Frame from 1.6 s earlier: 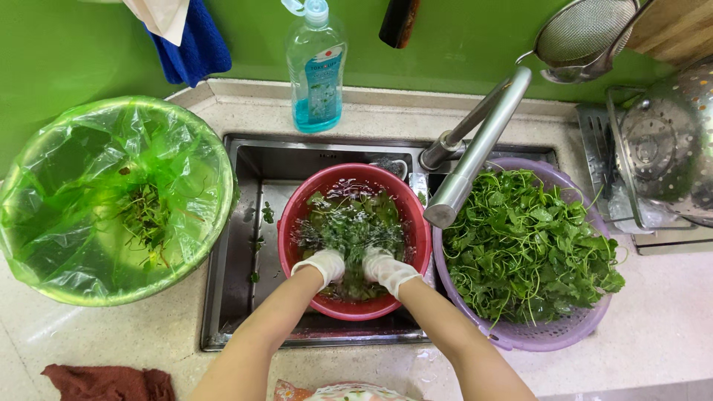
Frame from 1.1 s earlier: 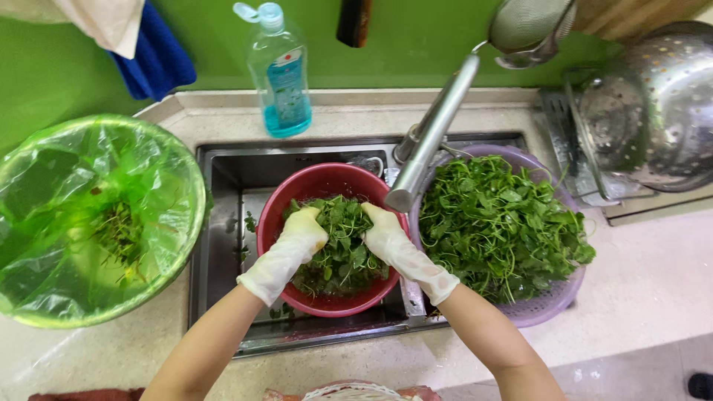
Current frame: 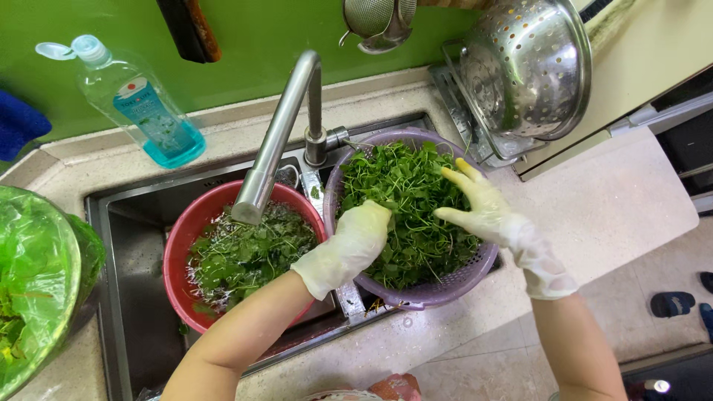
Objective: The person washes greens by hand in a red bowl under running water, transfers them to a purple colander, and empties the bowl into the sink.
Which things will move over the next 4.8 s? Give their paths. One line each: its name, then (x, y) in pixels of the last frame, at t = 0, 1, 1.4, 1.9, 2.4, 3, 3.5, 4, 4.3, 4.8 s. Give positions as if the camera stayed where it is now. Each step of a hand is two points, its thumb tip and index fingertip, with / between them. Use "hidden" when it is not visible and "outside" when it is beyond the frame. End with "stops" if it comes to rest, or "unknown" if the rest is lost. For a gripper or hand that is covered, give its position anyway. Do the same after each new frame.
left hand: (376, 229)/(378, 220) (372, 190)/(364, 185) (306, 209)/(304, 194) (313, 187)/(317, 184) (320, 184)/(318, 181) (331, 178)/(333, 176) (366, 167)/(374, 163) (373, 184)/(366, 165) (357, 169)/(360, 162) (336, 195)/(333, 187)
right hand: (440, 223)/(440, 172) (445, 177)/(445, 166) (409, 144)/(418, 148) (372, 181)/(369, 167) (399, 197)/(402, 174) (454, 164)/(444, 154) (429, 218)/(435, 198) (431, 244)/(438, 226) (433, 253)/(446, 233) (412, 277)/(416, 271)

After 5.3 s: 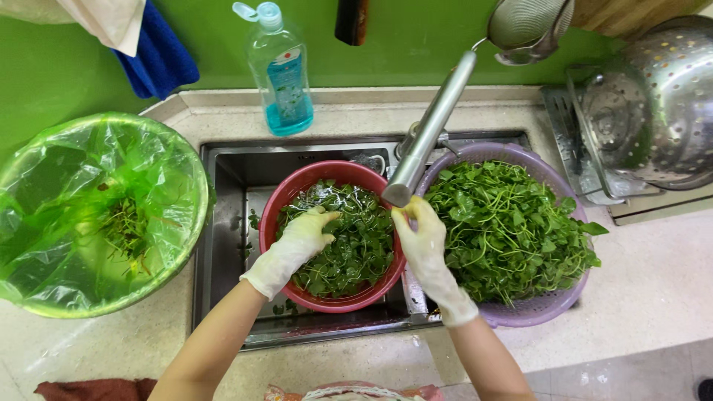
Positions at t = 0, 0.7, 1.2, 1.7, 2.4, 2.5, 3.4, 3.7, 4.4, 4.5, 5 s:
bunch of leafy greens: hidden (341, 264) (342, 249) (342, 244) (345, 209) (349, 214) (519, 219) hidden hidden hidden hidden
left hand: (331, 239)/(336, 212) (291, 235)/(315, 242) (330, 277)/(329, 267) (326, 239)/(321, 232) (327, 223)/(327, 201) (316, 213)/(314, 195) (345, 231)/(336, 215) (336, 228)/(340, 211) (310, 215)/(311, 197) (307, 209)/(308, 191) (325, 195)/(327, 193)
right hand: (396, 212)/(400, 206) (333, 220)/(342, 228) (354, 287)/(360, 274) (361, 227)/(352, 224) (346, 219)/(344, 205) (355, 217)/(357, 204) (487, 238)/(534, 204) (517, 250)/(553, 201) (498, 199)/(523, 175) (503, 192)/(520, 175) (326, 188)/(328, 180)

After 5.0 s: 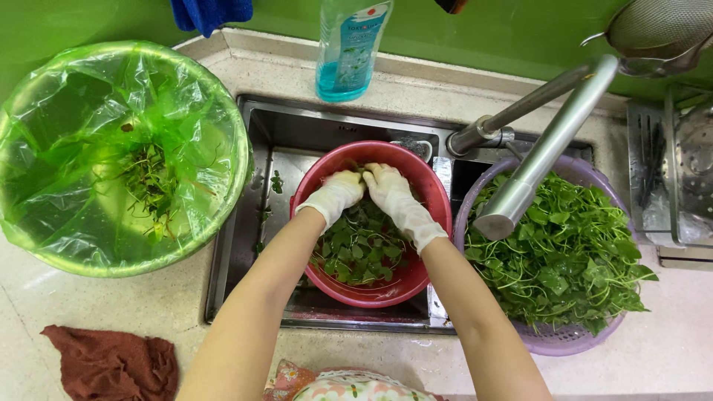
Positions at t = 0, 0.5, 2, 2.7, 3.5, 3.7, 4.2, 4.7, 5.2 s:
bunch of leafy greens: (360, 239) (360, 266) (627, 206) hidden hidden hidden hidden hidden hidden
small handful of green leaves: hidden hidden hidden hidden (372, 234) (362, 231) (347, 252) (365, 226) (395, 260)
left hand: (361, 181)/(362, 178) (351, 240)/(345, 245) (360, 202)/(358, 203) (396, 277)/(390, 275) (373, 209)/(370, 194) (359, 219)/(348, 211) (347, 229)/(339, 230) (358, 210)/(349, 193) (341, 217)/(340, 203)
right hand: (367, 175)/(368, 167) (360, 239)/(363, 239) (625, 227)/(635, 207) (610, 261)/(644, 223) (383, 207)/(384, 192) (370, 216)/(371, 215) (345, 233)/(331, 242) (357, 231)/(359, 219) (382, 262)/(373, 253)

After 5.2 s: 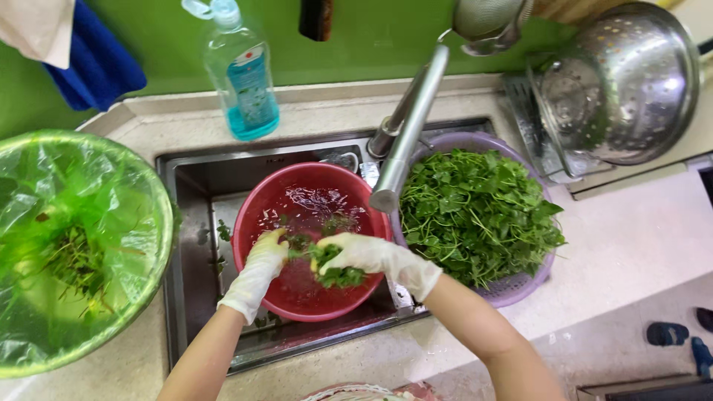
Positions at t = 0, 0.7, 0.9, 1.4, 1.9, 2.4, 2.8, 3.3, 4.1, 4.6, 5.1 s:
small handful of green leaves: (336, 267) (520, 202) hidden hidden hidden hidden hidden hidden hidden hidden hidden
small clump of green leaves: hidden hidden hidden hidden hidden (315, 265) (291, 291) (300, 274) (315, 248) (294, 290) (498, 165)
left hand: (286, 243)/(283, 230) (296, 272)/(294, 259) (305, 268)/(301, 251) (390, 255)/(383, 228) (300, 245)/(306, 225) (295, 291)/(294, 276) (263, 240)/(271, 221) (253, 230)/(255, 209) (254, 230)/(257, 214) (257, 230)/(261, 214) (259, 226)/(263, 213)
right hand: (325, 273)/(316, 267) (466, 225)/(497, 180) (488, 227)/(520, 168) (416, 227)/(410, 204) (351, 229)/(342, 222) (312, 273)/(321, 254) (284, 297)/(284, 285) (268, 244)/(267, 231) (313, 259)/(311, 243) (285, 298)/(284, 288) (465, 197)/(469, 179)

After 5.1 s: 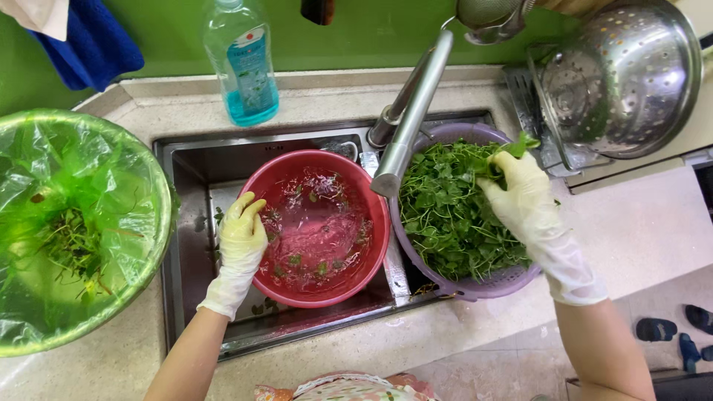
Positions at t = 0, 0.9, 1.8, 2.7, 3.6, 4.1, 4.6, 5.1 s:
small clump of green leaves: (507, 156) (534, 166) hidden hidden hidden hidden hidden hidden
leaf and stem scraps: hidden hidden (290, 227) (36, 246) hidden hidden hidden hidden
left hand: (255, 216)/(260, 203) (277, 218)/(277, 198) (303, 228)/(301, 222) (46, 247)/(31, 234) (293, 253)/(291, 247) (298, 284)/(291, 266) (264, 223)/(268, 206) (268, 225)/(272, 209)
right hand: (471, 189)/(476, 170) (473, 199)/(496, 147) (308, 291)/(297, 278) (330, 263)/(329, 250) (320, 224)/(327, 222) (292, 264)/(289, 271) (334, 240)/(338, 233) (286, 275)/(290, 275)

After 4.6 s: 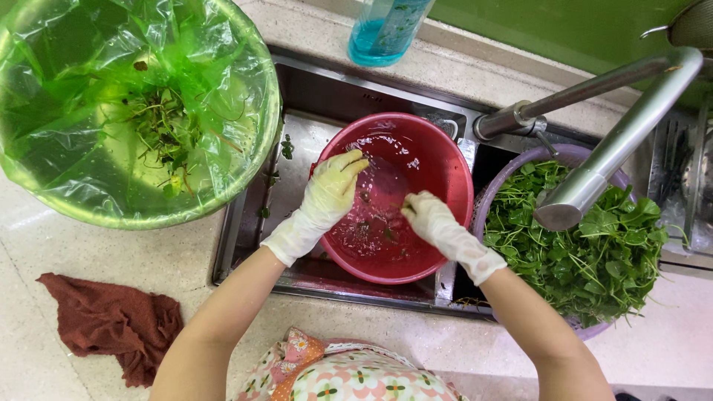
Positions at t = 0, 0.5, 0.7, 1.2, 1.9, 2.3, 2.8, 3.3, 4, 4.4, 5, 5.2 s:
pinch of green leaves: hidden (358, 249) (361, 233) hidden hidden hidden hidden hidden hidden hidden hidden hidden
left hand: (353, 177)/(365, 162) (355, 181)/(366, 166) (354, 179)/(366, 164) (363, 173)/(375, 161) (350, 169)/(359, 144) (352, 167)/(357, 142) (351, 171)/(356, 146) stops
right hand: (401, 219)/(405, 213) (341, 231)/(342, 233) (352, 229)/(351, 224) (618, 259)/(645, 222) (389, 160)/(395, 152) (346, 152)/(341, 151) (369, 204)/(365, 200) (346, 243)/(343, 239) (368, 259)/(368, 254) (363, 158)/(363, 153) (366, 258)/(363, 252) (398, 261)/(398, 264)

